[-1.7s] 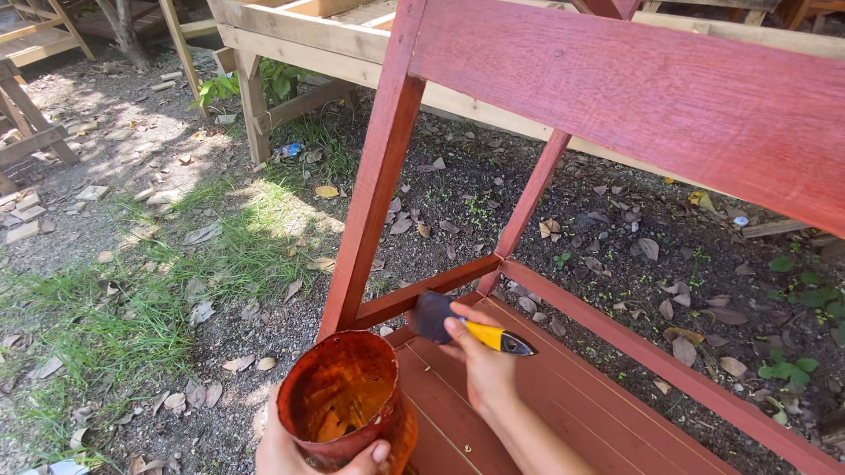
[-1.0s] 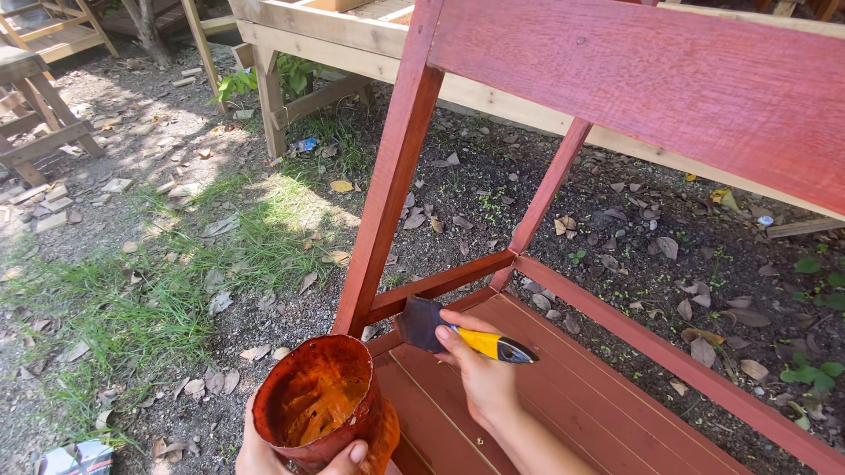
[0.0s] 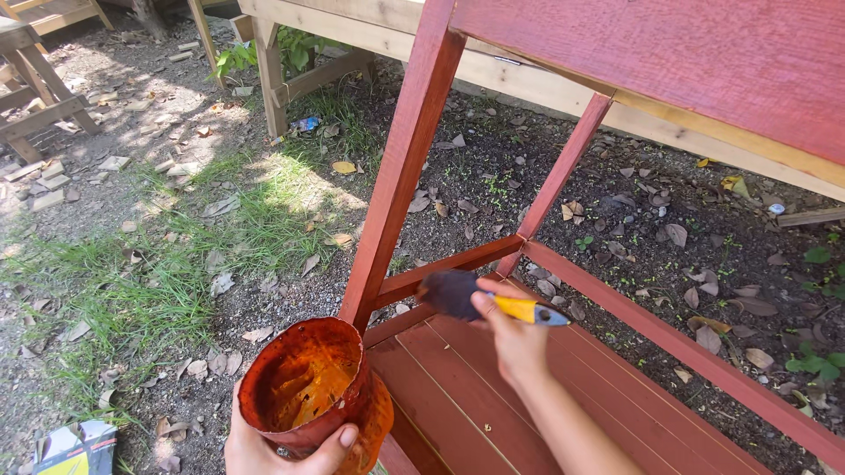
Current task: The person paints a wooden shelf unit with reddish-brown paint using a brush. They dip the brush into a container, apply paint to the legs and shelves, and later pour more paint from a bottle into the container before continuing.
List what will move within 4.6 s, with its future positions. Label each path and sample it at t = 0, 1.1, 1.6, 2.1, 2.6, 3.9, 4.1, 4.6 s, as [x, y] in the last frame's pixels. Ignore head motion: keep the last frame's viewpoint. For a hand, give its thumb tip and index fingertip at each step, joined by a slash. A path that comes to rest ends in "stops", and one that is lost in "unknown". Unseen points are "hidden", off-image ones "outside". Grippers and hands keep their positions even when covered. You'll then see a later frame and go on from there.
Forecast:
paint-stained cut plastic container: [312, 391] [411, 369] [479, 343] [520, 309] [546, 321] [477, 332] [476, 335] [489, 332]
paintbrush with yellow and black handle: [494, 303] [550, 269] [586, 264] [692, 284] [579, 320] [604, 270] [586, 259] [596, 269]
left hand: [347, 425]/[287, 356] [436, 406]/[381, 327] [498, 401]/[452, 295] [525, 366]/[503, 269] [551, 351]/[551, 278] [489, 373]/[467, 281] [490, 377]/[465, 285] [500, 379]/[479, 288]
right hand: [481, 298]/[484, 284] [539, 260]/[546, 255] [577, 255]/[580, 246] [691, 276]/[671, 262] [557, 323]/[575, 303] [604, 263]/[606, 262] [589, 251]/[590, 255] [602, 255]/[601, 264]

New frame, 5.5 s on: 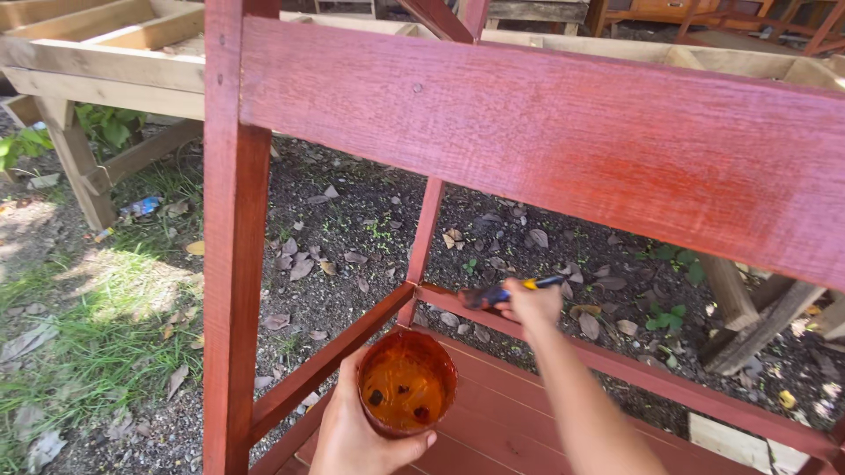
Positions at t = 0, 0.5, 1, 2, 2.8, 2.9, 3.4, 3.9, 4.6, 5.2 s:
paint-stained cut plastic container: [405, 383] [429, 378] [474, 373] [447, 359] [438, 360] [436, 360] [518, 362] [526, 310] [540, 321] [600, 350]
paintbrush with yellow and black handle: [514, 289] [601, 323] [688, 354] [551, 313] [740, 387] [788, 403] [689, 380] [650, 351] [595, 346] [809, 401]
left hand: [431, 428]/[378, 337] [456, 430]/[407, 334] [497, 428]/[450, 331] [473, 411]/[421, 320] [462, 409]/[412, 318] [463, 408]/[413, 318] [519, 396]/[519, 315] [506, 333]/[547, 278] [527, 332]/[565, 296] [596, 406]/[573, 313]
right hand: [508, 282]/[518, 287] [600, 313]/[599, 319] [676, 362]/[669, 344] [540, 326]/[534, 310] [735, 403]/[722, 382] [781, 419]/[769, 397] [690, 367]/[683, 364] [648, 338]/[651, 326] [577, 325]/[579, 319] [805, 391]/[805, 385]

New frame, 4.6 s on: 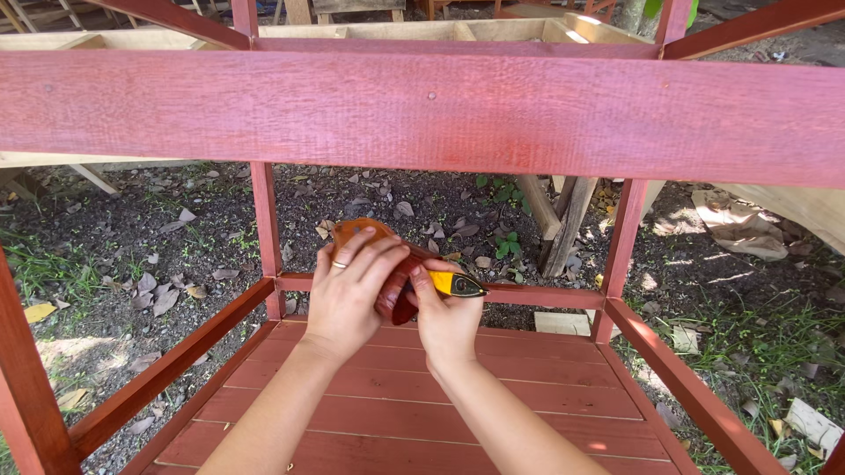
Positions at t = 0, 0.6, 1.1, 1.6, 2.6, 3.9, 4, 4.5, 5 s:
paint-stained cut plastic container: [388, 273] [454, 285] [453, 299] [457, 298] [466, 292] [429, 290] [428, 292] [411, 299] [406, 302]
paintbrush with yellow and black handle: [441, 281] [595, 272] [584, 275] [615, 271] [626, 271] [607, 270] [614, 271] [565, 272] [575, 274]
left hand: [383, 287]/[398, 246] [461, 330]/[429, 262] [459, 347]/[430, 278] [463, 343]/[434, 274] [472, 336]/[439, 267] [438, 333]/[401, 266] [436, 334]/[399, 268] [421, 340]/[385, 277] [417, 344]/[382, 281]
right hand: [422, 268]/[426, 263] [589, 266]/[593, 263] [582, 279]/[580, 269] [598, 279]/[598, 269] [612, 271]/[617, 264] [595, 271]/[600, 265] [601, 273]/[605, 271] [553, 279]/[546, 270] [571, 282]/[566, 272]

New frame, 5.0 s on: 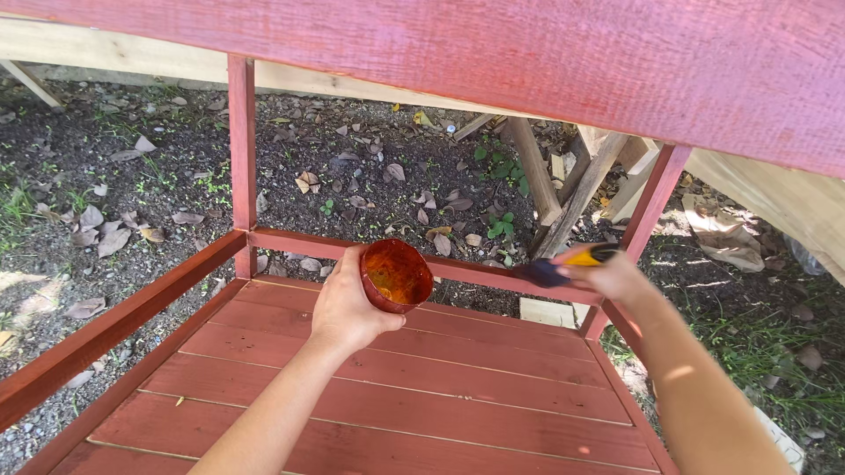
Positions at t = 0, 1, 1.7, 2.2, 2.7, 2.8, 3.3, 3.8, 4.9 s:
paint-stained cut plastic container: [393, 276] [377, 279] [380, 284] [367, 286] [381, 273] [382, 269] [370, 245] [366, 229] [349, 261]
paintbrush with yellow and black handle: [566, 264] [502, 248] [448, 238] [529, 259] [456, 253] [427, 261] [406, 258] [431, 244] [484, 246]
left hand: [400, 321]/[369, 249] [383, 326]/[350, 257] [375, 321]/[367, 249] [360, 326]/[354, 251] [388, 311]/[364, 236] [394, 300]/[363, 231] [372, 269]/[360, 220] [355, 255]/[367, 199] [360, 306]/[316, 238]
right hand: [561, 272]/[557, 261] [499, 263]/[494, 256] [442, 247]/[439, 240] [524, 273]/[519, 266] [444, 256]/[441, 244] [403, 260]/[404, 249] [387, 256]/[393, 248] [434, 239]/[432, 234] [491, 229]/[501, 235]

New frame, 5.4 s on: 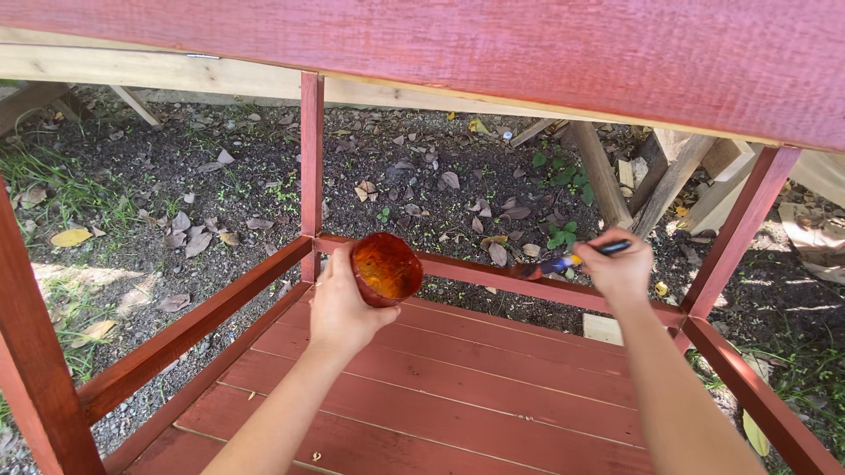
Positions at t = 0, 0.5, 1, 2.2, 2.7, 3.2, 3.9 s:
paint-stained cut plastic container: [383, 269] [355, 278] [338, 281] [337, 322] [449, 384] outside hidden
paintbrush with yellow and black handle: [573, 260] [436, 241] [537, 260] hidden hidden outside hidden
left hand: [396, 313]/[356, 246] [372, 323]/[325, 256] [362, 322]/[313, 255] [390, 404]/[329, 323] outside/[408, 376] outside/[470, 422] unknown
right hand: [575, 243]/[585, 248] [430, 225]/[440, 229] [545, 247]/[553, 250] [528, 270]/[537, 272] [685, 374]/[693, 380] outside unknown

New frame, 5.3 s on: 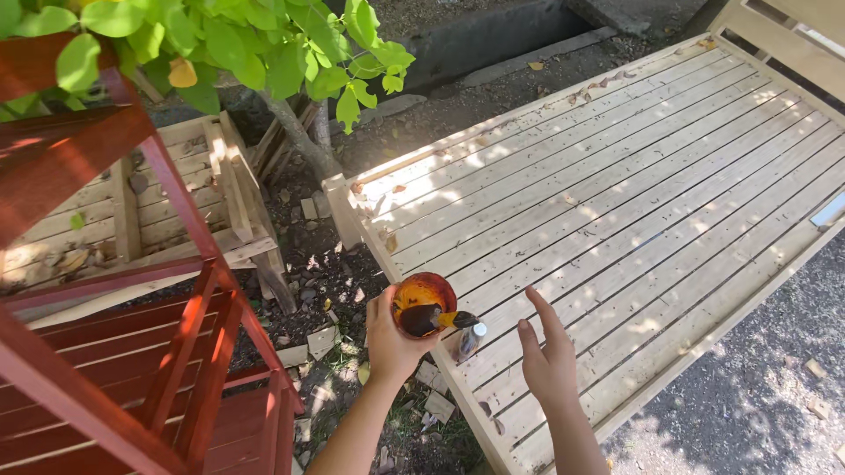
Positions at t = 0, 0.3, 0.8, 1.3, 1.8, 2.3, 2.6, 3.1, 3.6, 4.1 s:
paint-stained cut plastic container: [422, 306] [432, 294] [445, 293] stops
paintbrush with yellow and black handle: [438, 319] [442, 308] [453, 307] stops
glass bottle of reddish paint: [469, 343] [469, 343] [469, 343] [469, 343] [469, 346] [415, 331] [405, 330] [410, 320] [401, 327] [395, 332]
small silver bottle cap: [479, 330] [479, 330] [479, 330] [479, 330] [482, 322] [453, 297] [443, 296] [449, 280] [463, 275] [464, 274]
left hand: [437, 332]/[397, 284] [441, 327]/[408, 291] [455, 327]/[419, 294] [461, 390]/[440, 343] [482, 366]/[465, 340] [425, 351]/[419, 328] [414, 348]/[408, 332] [415, 344]/[408, 329] [403, 340]/[401, 330] [398, 345]/[397, 335]
right hand: [522, 322]/[530, 290] [503, 352]/[507, 309] [475, 370]/[468, 331] [487, 372]/[488, 344] [473, 342]/[486, 336] [448, 308]/[459, 300] [436, 302]/[455, 308] [451, 303]/[443, 285] [457, 300]/[457, 281] [458, 297]/[458, 279]

